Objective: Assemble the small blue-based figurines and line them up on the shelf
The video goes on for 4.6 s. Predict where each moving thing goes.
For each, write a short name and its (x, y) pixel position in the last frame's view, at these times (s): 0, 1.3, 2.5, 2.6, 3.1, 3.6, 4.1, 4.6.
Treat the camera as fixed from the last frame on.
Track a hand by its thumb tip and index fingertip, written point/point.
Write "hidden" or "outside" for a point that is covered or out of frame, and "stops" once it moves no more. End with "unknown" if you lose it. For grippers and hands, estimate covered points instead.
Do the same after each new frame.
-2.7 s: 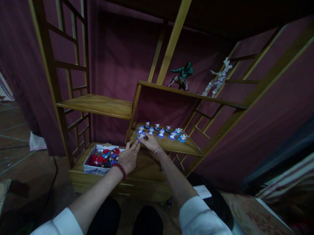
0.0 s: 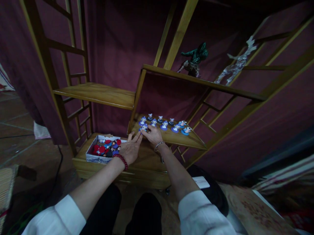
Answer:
left hand: (133, 148)/(142, 135) (133, 147)/(140, 136) (134, 148)/(141, 135) (135, 148)/(141, 135) (134, 149)/(141, 135) (134, 156)/(141, 139) (131, 173)/(138, 160) (124, 182)/(131, 173)
right hand: (142, 130)/(145, 132) (143, 130)/(144, 130) (143, 131)/(143, 131) (143, 131)/(143, 130) (149, 129)/(148, 125) (149, 150)/(145, 148) (135, 166)/(131, 170) (126, 174)/(122, 176)

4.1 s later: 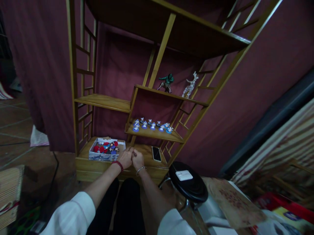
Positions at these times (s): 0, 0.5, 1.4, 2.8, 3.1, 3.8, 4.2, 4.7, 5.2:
left hand: (129, 157)/(134, 149) (124, 166)/(129, 160) (115, 153)/(119, 150) (109, 151)/(110, 152) unknown
right hand: (132, 153)/(130, 156) (125, 160)/(122, 162) (119, 150)/(117, 152) (114, 150)/(113, 152) stops

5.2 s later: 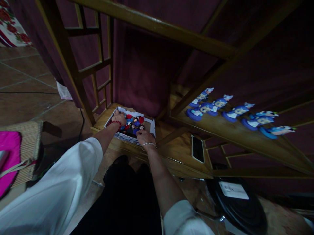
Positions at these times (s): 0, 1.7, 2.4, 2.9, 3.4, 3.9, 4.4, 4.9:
left hand: (124, 119)/(123, 115) (135, 119)/(135, 118) (134, 123)/(134, 121) (123, 118)/(124, 119) (124, 116)/(124, 116) (128, 117)/(128, 117) (133, 122)/(131, 120) (133, 123)/(131, 123)
right hand: (138, 134)/(135, 135) (134, 128)/(136, 121) (131, 126)/(130, 121) (132, 128)/(130, 125) (137, 126)/(136, 123) stops

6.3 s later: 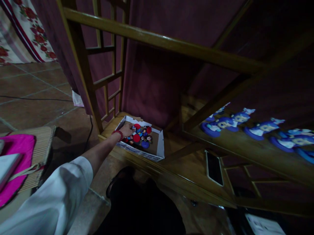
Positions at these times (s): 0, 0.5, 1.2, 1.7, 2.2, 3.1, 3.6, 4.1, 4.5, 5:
left hand: (136, 130)/(136, 129) (136, 130)/(136, 129) (135, 129)/(135, 128) (130, 123)/(129, 122) (137, 125)/(136, 123) (131, 125)/(132, 123) (131, 125)/(131, 123) (131, 126)/(131, 123) (132, 126)/(133, 123) (134, 127)/(136, 125)

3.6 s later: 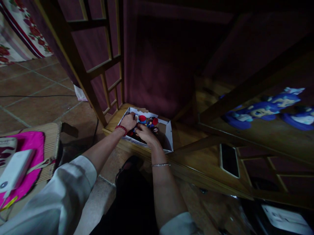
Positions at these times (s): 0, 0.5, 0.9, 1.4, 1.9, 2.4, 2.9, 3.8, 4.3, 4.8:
light blue round base: hidden hidden hidden (145, 132) (145, 132) (145, 132) (145, 132) (144, 131) (153, 145) hidden
small purple-haired figure in white: hidden hidden hidden (143, 121) (143, 121) (143, 121) (146, 125) (151, 123) (159, 129) (202, 196)
left hand: (136, 118)/(136, 115) (136, 119)/(136, 115) (137, 119)/(137, 115) (139, 120)/(141, 117) (142, 121)/(142, 119) (142, 123)/(145, 119) (145, 128)/(148, 123) (139, 129)/(146, 126) (149, 129)/(153, 128) (171, 180)/(179, 173)

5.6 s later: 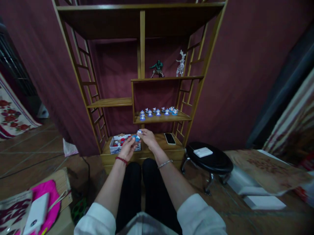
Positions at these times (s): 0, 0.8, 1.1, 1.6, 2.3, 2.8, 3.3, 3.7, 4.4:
light blue round base: (137, 138) (129, 133) (130, 126) (131, 117) (131, 112) (132, 112) (133, 112) (134, 110) (131, 111)
small purple-haired figure in white: (139, 133) (137, 129) (137, 125) (138, 122) (136, 119) stops
left hand: (136, 139)/(136, 139) (132, 134)/(133, 132) (133, 131)/(135, 130) (133, 127)/(135, 127) (132, 123)/(134, 124) stops
right hand: (138, 135)/(138, 132) (136, 130)/(138, 125) (137, 126)/(139, 122) (137, 125)/(139, 120) (137, 122)/(135, 118) (136, 121)/(133, 117) (138, 122)/(135, 118) (138, 121)/(135, 118) (137, 122)/(133, 117)

